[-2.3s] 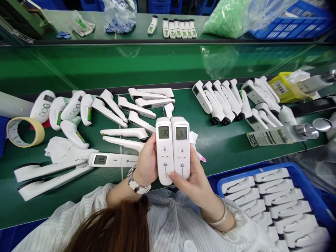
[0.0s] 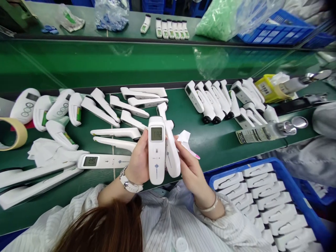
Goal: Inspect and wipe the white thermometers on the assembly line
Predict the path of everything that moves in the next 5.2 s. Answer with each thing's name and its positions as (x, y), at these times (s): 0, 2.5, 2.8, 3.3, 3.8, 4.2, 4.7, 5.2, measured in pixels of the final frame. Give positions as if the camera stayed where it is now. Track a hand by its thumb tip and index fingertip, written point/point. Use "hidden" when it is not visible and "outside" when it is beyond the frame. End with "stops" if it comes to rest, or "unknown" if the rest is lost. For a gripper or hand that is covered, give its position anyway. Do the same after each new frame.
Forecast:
white infrared thermometer: (156, 150) hidden (164, 152) (167, 145) (170, 142) (161, 145) (158, 137) (163, 151)
white infrared thermometer: (172, 149) (177, 137) (183, 147) (178, 141) (181, 142) (172, 145) (170, 134) (173, 150)
white wiping cloth: (184, 141) (184, 141) (184, 141) (184, 141) (184, 141) (182, 136) (157, 165) (195, 138)
right hand: (179, 155)/(174, 140) (180, 155)/(176, 136) (181, 160)/(182, 136) (178, 166)/(185, 140) (175, 170)/(188, 140) (184, 143)/(179, 133) (171, 166)/(157, 162) (200, 147)/(197, 131)

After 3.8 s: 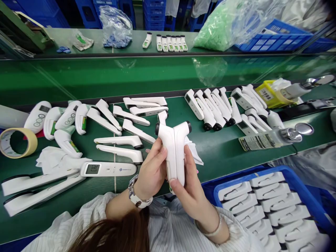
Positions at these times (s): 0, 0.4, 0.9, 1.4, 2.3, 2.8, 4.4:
white infrared thermometer: (168, 150) (159, 154) (156, 145) (160, 159) (166, 160) (166, 154) (167, 154)
white infrared thermometer: (180, 150) (170, 153) (168, 143) (171, 159) (178, 149) (179, 150) (189, 151)
white wiping cloth: (193, 150) (182, 143) (155, 173) (191, 145) (180, 136) stops
left hand: (167, 145)/(169, 131) (152, 137)/(173, 140) (154, 138)/(171, 140) (155, 139)/(175, 141) (166, 148)/(171, 139) (168, 145)/(164, 131) (162, 140)/(166, 129)
right hand: (173, 178)/(186, 148) (184, 151)/(178, 141) (169, 175)/(154, 170) (197, 155)/(192, 140) (174, 173)/(176, 145) (185, 163)/(183, 143) (197, 160)/(184, 159)

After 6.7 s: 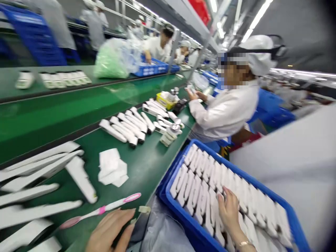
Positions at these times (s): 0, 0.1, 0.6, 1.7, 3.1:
white infrared thermometer: (113, 131) (113, 131) (108, 135) (87, 152) (102, 192)
white infrared thermometer: (125, 132) (125, 132) (125, 132) (138, 161) (123, 181)
left hand: (131, 228)/(135, 216) (130, 226)/(135, 215) (123, 220)/(130, 210) (67, 156)/(64, 150) (109, 226)/(104, 198)
right hand: (217, 195)/(219, 187) (186, 174)/(186, 165) (108, 145)/(109, 130) (145, 162)/(139, 161) (115, 210)/(108, 196)

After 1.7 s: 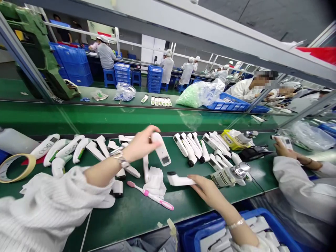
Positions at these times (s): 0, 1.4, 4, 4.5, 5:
white infrared thermometer: (161, 149) (158, 182) hidden hidden hidden
white infrared thermometer: (182, 180) (170, 185) hidden hidden hidden
left hand: (160, 145)/(159, 141) (159, 203)/(160, 184) unknown
right hand: (191, 185)/(185, 181) (163, 198)/(163, 185) unknown

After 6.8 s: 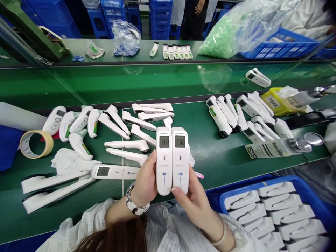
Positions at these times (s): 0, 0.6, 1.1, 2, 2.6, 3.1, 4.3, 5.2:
white wiping cloth: (191, 158) (191, 158) (186, 151) (194, 139) (194, 139) (194, 139) (168, 170) (177, 144)
white infrared thermometer: (164, 160) (159, 157) (156, 156) (157, 156) (160, 157) (156, 155) (155, 155) (152, 157)
white infrared thermometer: (180, 160) (176, 163) (172, 166) (174, 162) (175, 154) (168, 152) (167, 145) (161, 156)
left hand: (156, 150)/(174, 150) (166, 153)/(168, 146) (167, 154)/(168, 143) (166, 154)/(169, 148) (154, 147)/(169, 144) (164, 153)/(167, 146) (154, 146)/(167, 144) (149, 145)/(155, 141)
right hand: (174, 187)/(182, 156) (181, 186)/(169, 168) (190, 149)/(186, 146) (177, 182)/(178, 153) (175, 176)/(177, 155) (171, 185)/(171, 161) (175, 178)/(159, 173) (191, 142)/(180, 138)

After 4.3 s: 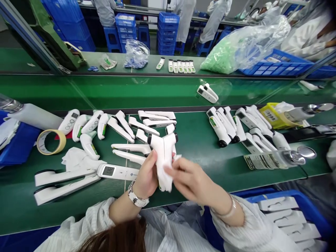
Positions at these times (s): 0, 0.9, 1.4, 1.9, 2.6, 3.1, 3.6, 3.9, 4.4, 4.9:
white wiping cloth: (169, 172) (178, 149) (181, 139) stops
white infrared thermometer: (158, 157) (154, 160) hidden hidden (160, 164) (165, 162) (166, 163) (166, 164) (168, 165) (162, 164)
white infrared thermometer: (169, 150) (162, 158) hidden hidden (171, 161) (178, 160) (179, 161) (179, 162) (182, 165) (187, 164)
pair of white thermometers: (207, 93) (207, 93) (194, 87) (203, 122) (203, 129) stops
left hand: (157, 149)/(169, 149) (152, 148)/(158, 146) unknown
right hand: (176, 179)/(161, 174) (191, 148)/(181, 144) (192, 97)/(195, 96) (204, 135)/(205, 133) (175, 178)/(169, 164) (175, 179)/(171, 168) (176, 182)/(172, 168) (176, 182)/(172, 167) (177, 183)/(173, 169) (190, 173)/(180, 170)

